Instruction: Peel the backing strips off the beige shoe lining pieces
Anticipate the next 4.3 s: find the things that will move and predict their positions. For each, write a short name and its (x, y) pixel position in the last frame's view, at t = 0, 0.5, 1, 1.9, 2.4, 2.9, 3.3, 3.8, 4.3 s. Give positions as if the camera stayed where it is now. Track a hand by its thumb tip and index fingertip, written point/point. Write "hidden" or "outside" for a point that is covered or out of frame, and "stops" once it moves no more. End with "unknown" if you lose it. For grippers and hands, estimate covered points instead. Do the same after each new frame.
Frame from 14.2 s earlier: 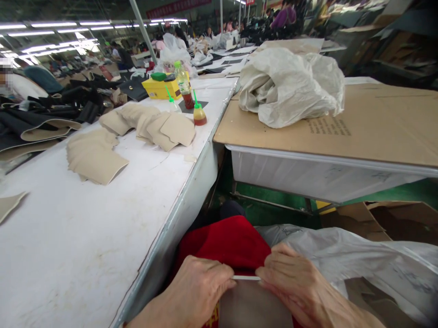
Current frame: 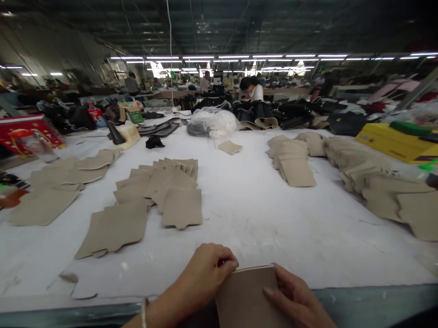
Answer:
beige shoe lining piece: (248, 297) (256, 309) (261, 319) outside (269, 323) outside outside outside outside
left hand: (233, 266)/(237, 274) (248, 290)/(248, 301) (257, 300)/(258, 306) (266, 319)/(265, 321) (261, 275)/(265, 283) outside outside outside outside
right hand: (266, 284)/(261, 287) (273, 303)/(269, 308) (278, 307)/(272, 310) (272, 317)/(277, 326) outside outside outside (290, 323)/outside outside

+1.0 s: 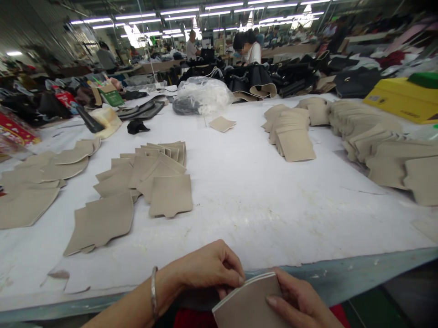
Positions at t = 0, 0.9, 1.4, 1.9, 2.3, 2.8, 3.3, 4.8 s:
beige shoe lining piece: (249, 303) outside (255, 316) outside outside outside outside outside
left hand: (245, 287)/(246, 292) (254, 304)/(253, 306) (250, 262)/(254, 271) (268, 322)/(265, 318) (245, 325)/outside (256, 321)/outside (277, 322)/outside (255, 319)/outside
right hand: (267, 291)/(262, 291) (262, 298)/(265, 308) (279, 327)/outside outside (277, 317)/outside (279, 305)/outside (287, 316)/outside outside

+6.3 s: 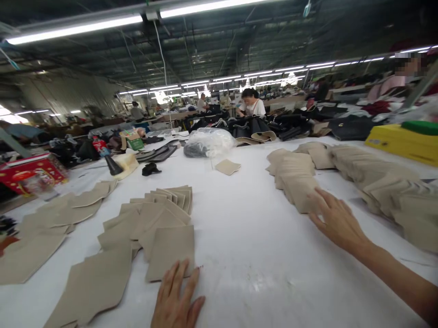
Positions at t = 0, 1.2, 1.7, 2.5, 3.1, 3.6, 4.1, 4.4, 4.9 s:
beige shoe lining piece: (172, 252) outside outside outside outside outside outside outside outside
left hand: (195, 293)/(198, 271) outside/(235, 324) outside outside outside outside outside outside outside
right hand: (307, 209)/(304, 196) outside outside outside outside unknown

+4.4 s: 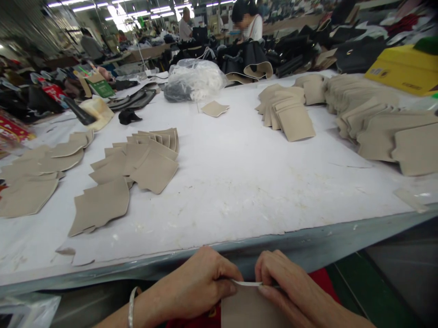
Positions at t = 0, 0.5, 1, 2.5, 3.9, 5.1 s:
beige shoe lining piece: (248, 306) (264, 307) (273, 302) (276, 300) (272, 308) (251, 251)
left hand: (229, 293)/(229, 302) (258, 289)/(257, 308) (256, 284)/(256, 301) (271, 279)/(264, 295) (256, 301)/(248, 296) (249, 247)/(238, 265)
right hand: (262, 281)/(268, 297) (271, 286)/(273, 293) (280, 290)/(286, 293) (292, 283)/(303, 304) (288, 296)/(299, 323) unknown

